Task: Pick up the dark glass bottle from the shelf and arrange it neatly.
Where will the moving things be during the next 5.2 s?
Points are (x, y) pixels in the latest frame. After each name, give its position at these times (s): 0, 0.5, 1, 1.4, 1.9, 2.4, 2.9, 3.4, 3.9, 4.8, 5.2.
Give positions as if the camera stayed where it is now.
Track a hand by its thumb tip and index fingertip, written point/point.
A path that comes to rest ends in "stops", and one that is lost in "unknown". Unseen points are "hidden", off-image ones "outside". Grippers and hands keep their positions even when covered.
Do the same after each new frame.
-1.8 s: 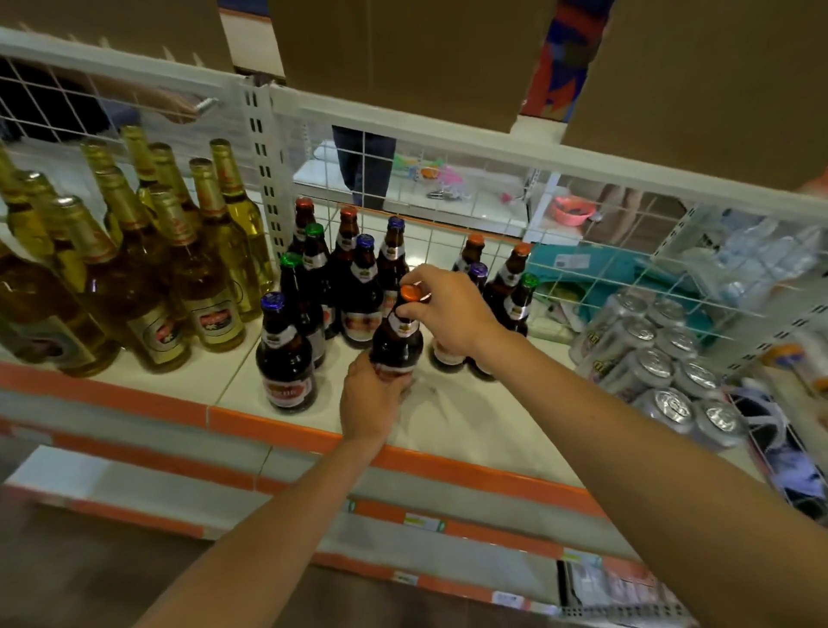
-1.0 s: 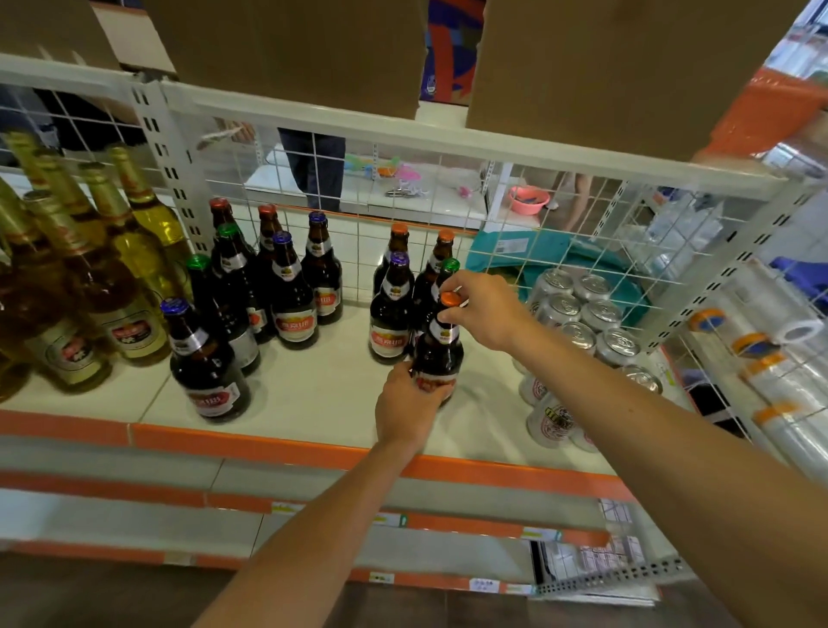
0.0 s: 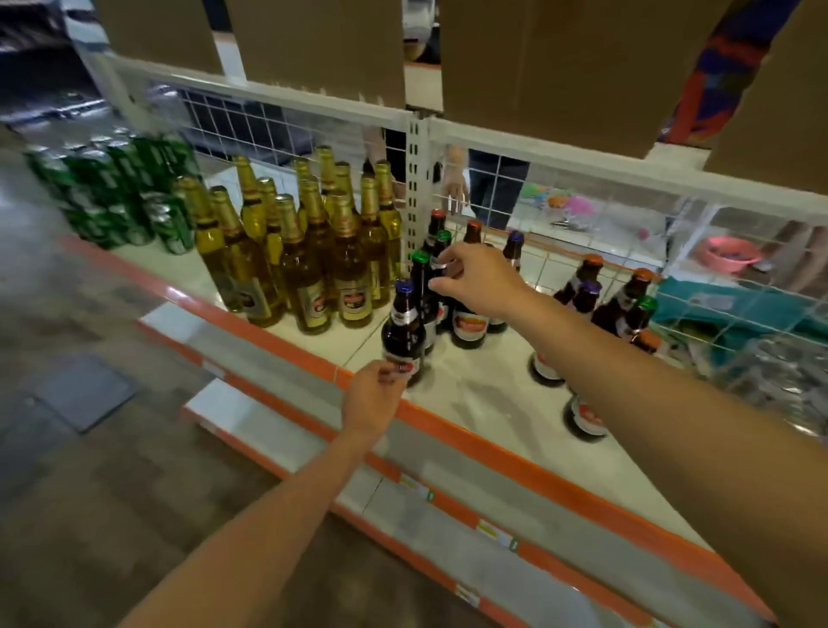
dark bottle with blue cap: (402, 337) (399, 339) (483, 354) (546, 369) (554, 370) (555, 374) (554, 381) stops
dark bottle with blue cap: (507, 269) (507, 269) (507, 269) (507, 269) (507, 269) (507, 269) (507, 269) (507, 269) (506, 272) (527, 283) (512, 276)
dark bottle with blue cap: (470, 317) (470, 317) (470, 317) (470, 317) (470, 317) (470, 317) (470, 317) (470, 317) (470, 317) (470, 317) (472, 298)
left hand: (406, 380)/(396, 375) (407, 368)/(390, 341) (495, 383)/(475, 356) (556, 396)/(529, 370) (564, 398)/(535, 370) (565, 401)/(532, 356) (491, 283)/(488, 270) (518, 260)/(528, 252) (519, 316)/(504, 297) (525, 324)/(519, 305) (463, 334)/(464, 338)
right hand: (428, 281)/(439, 261) (389, 297)/(402, 279) (482, 310)/(491, 290) (562, 324)/(567, 300) (574, 328)/(575, 302) (585, 304)/(596, 294) (561, 269)/(568, 259) (514, 242)/(530, 229) (510, 249)/(519, 238) (536, 258)/(544, 241) (475, 272)/(484, 244)

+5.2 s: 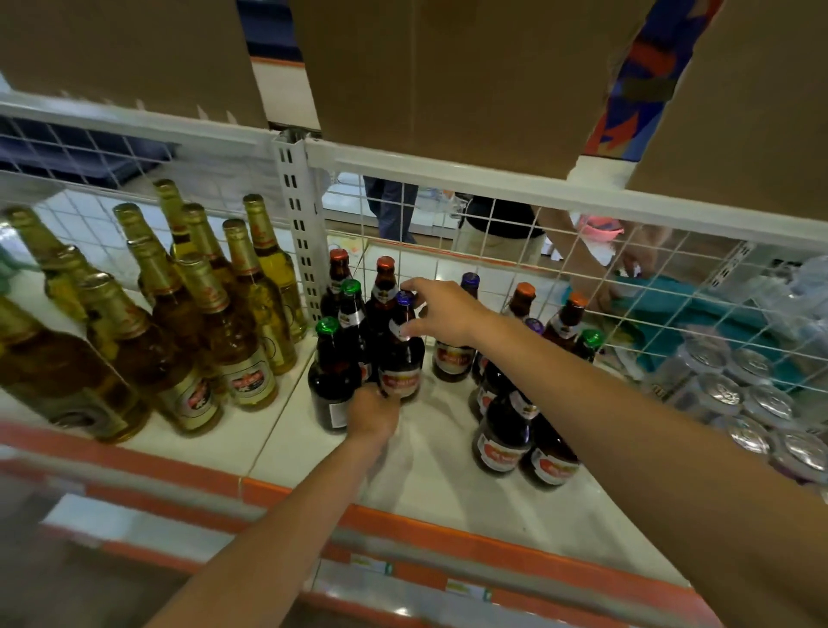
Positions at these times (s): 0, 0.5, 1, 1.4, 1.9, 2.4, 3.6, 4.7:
dark bottle with blue cap: (400, 355) (429, 361) (455, 369) stops
dark bottle with green cap: (334, 383) (334, 383) (334, 383) (334, 383) (330, 384) (344, 389) (454, 409) (453, 417)
left hand: (396, 395)/(398, 399) (432, 390)/(417, 364) (462, 396)/(438, 366) (443, 409)/(424, 388) (312, 415)/(304, 377) (332, 428)/(328, 387) (465, 443)/(441, 407) (344, 365)/(343, 348)
right hand: (400, 331)/(403, 290) (431, 322)/(441, 302) (459, 326)/(463, 302) (430, 302)/(438, 288) (303, 338)/(322, 309) (333, 348)/(316, 333) (458, 376)/(448, 347) (419, 288)/(423, 277)

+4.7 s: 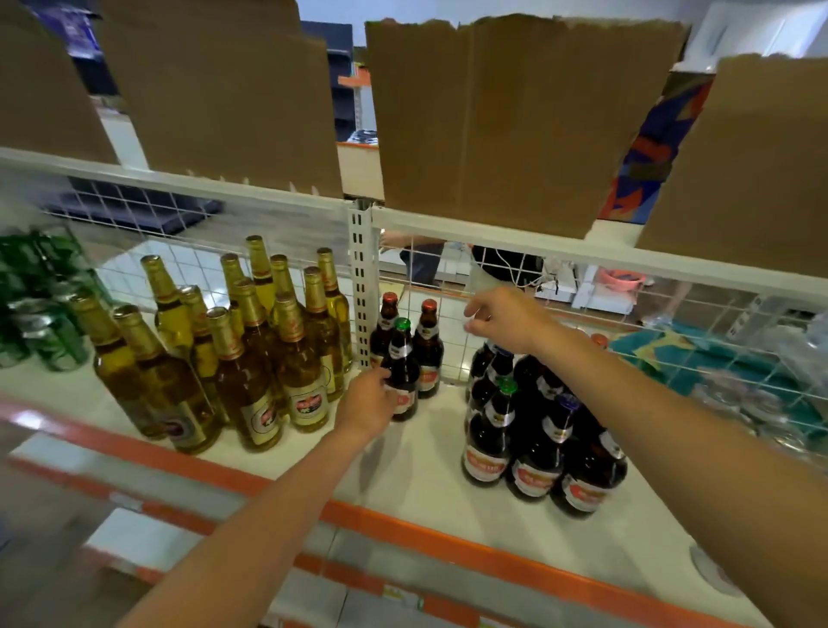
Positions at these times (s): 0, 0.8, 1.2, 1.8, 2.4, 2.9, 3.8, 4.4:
dark bottle with red cap: (426, 352) (419, 349) (419, 350) (438, 360) (449, 355) (443, 349) stops
dark bottle with green cap: (400, 374) (392, 368) (388, 367) (386, 375) (386, 375) (386, 375) (445, 385) (435, 385)
left hand: (395, 390)/(393, 376) (403, 391)/(389, 353) (399, 389)/(373, 345) (435, 378)/(421, 366) (444, 384)/(441, 372) (384, 408)/(363, 381) (455, 415)/(433, 395) (376, 369)/(373, 354)
right hand: (463, 325)/(466, 316) (422, 314)/(424, 299) (427, 314)/(426, 301) (444, 322)/(439, 307) (458, 318)/(456, 305) (375, 335)/(381, 313) (449, 351)/(450, 327) (368, 306)/(385, 287)

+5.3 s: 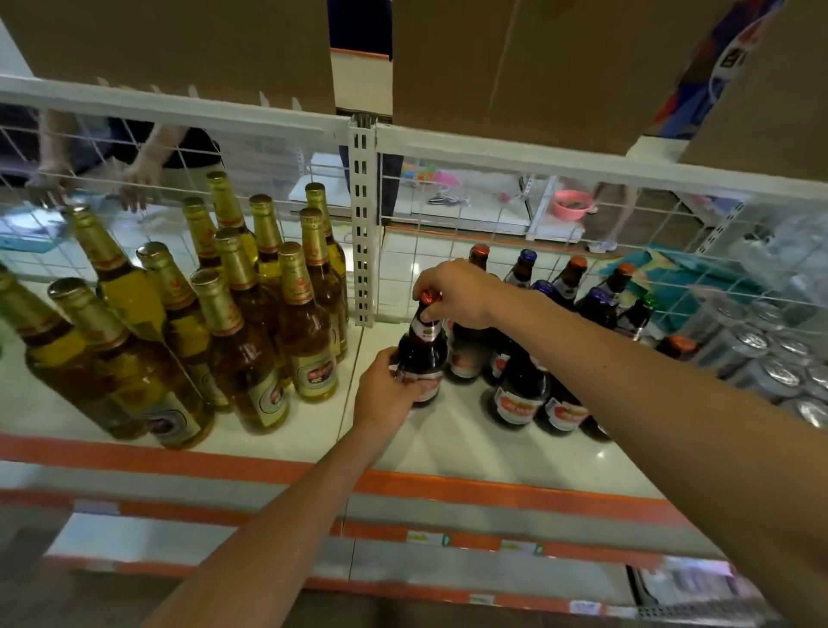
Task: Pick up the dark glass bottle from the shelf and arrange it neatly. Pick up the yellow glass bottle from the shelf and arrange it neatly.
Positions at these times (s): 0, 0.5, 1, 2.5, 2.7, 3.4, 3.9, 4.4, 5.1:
dark bottle with red cap: (422, 352) (487, 381) (492, 372) (461, 394) (461, 394) (461, 394) (461, 394) (461, 394) hidden
yellow glass bottle: (127, 290) (127, 290) (127, 290) (127, 290) (127, 290) (127, 290) (127, 290) (127, 290) (97, 300)
left hand: (435, 385)/(405, 352) (494, 404)/(461, 374) (508, 399)/(475, 355) (376, 420)/(374, 395) (330, 391)/(335, 366) (154, 264)/(177, 237) (155, 187)/(162, 180) outside (71, 311)/(89, 283)
right hand: (422, 312)/(415, 293) (493, 339)/(480, 318) (495, 338)/(484, 321) (499, 342)/(482, 339) (462, 312)/(454, 309) (297, 294)/(299, 276) (287, 218)/(290, 208) (97, 187)/(106, 175) (47, 222)/(56, 222)

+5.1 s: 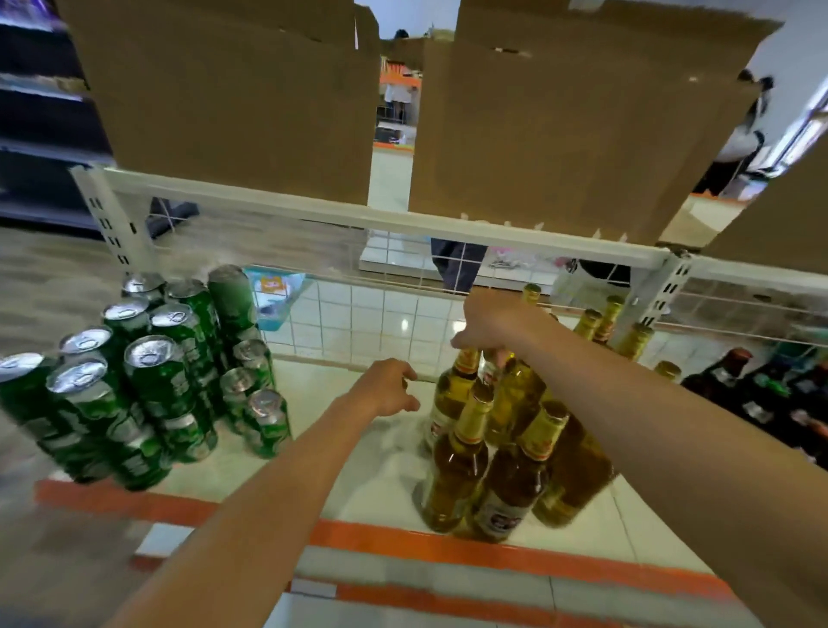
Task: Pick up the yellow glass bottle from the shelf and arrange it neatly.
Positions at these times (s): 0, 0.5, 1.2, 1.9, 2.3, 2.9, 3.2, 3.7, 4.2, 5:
yellow glass bottle: (453, 399) (430, 380) (415, 342) (417, 345) (415, 336) stops
yellow glass bottle: (507, 356) (507, 356) (507, 356) (507, 356) (503, 353) (466, 349) (461, 340) (456, 337) (453, 346) (453, 346)
left hand: (420, 407)/(414, 378) (437, 406)/(422, 372) (420, 358)/(411, 338) (423, 387)/(414, 384) (490, 372)/(475, 353) (466, 360)/(456, 357) (457, 359)/(451, 346) (458, 361)/(446, 341) (437, 367)/(436, 357) (454, 505)/(441, 447)
right hand: (457, 338)/(480, 341) (430, 318)/(451, 324) (414, 280)/(425, 278) (470, 278)/(480, 276) (513, 298)/(526, 293) (475, 299)/(477, 287) (464, 291)/(469, 280) (461, 290)/(467, 280) (467, 291)/(475, 288) (445, 388)/(499, 404)

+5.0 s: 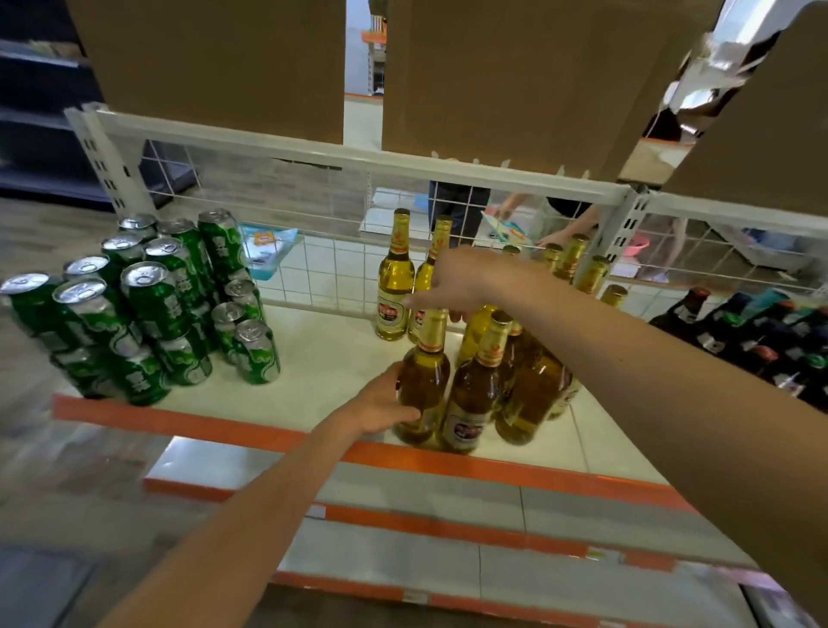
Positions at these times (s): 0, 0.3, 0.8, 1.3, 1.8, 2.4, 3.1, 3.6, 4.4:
yellow glass bottle: (422, 382) (414, 372) (396, 358) (400, 344) (384, 306) stops
left hand: (420, 416)/(412, 370) (431, 403)/(396, 366) (388, 398)/(376, 361) (406, 381)/(395, 352) (383, 337)/(379, 311) (388, 334)/(382, 310) (375, 279)/(371, 266) (371, 273)/(371, 265) (481, 328)/(469, 315)
right hand: (403, 298)/(452, 314) (414, 308)/(437, 311) (403, 292)/(384, 292) (396, 286)/(393, 263) (380, 243)/(394, 231) (385, 247)/(395, 236) (391, 216)/(398, 212) (398, 208)/(402, 196) (507, 265)/(497, 247)

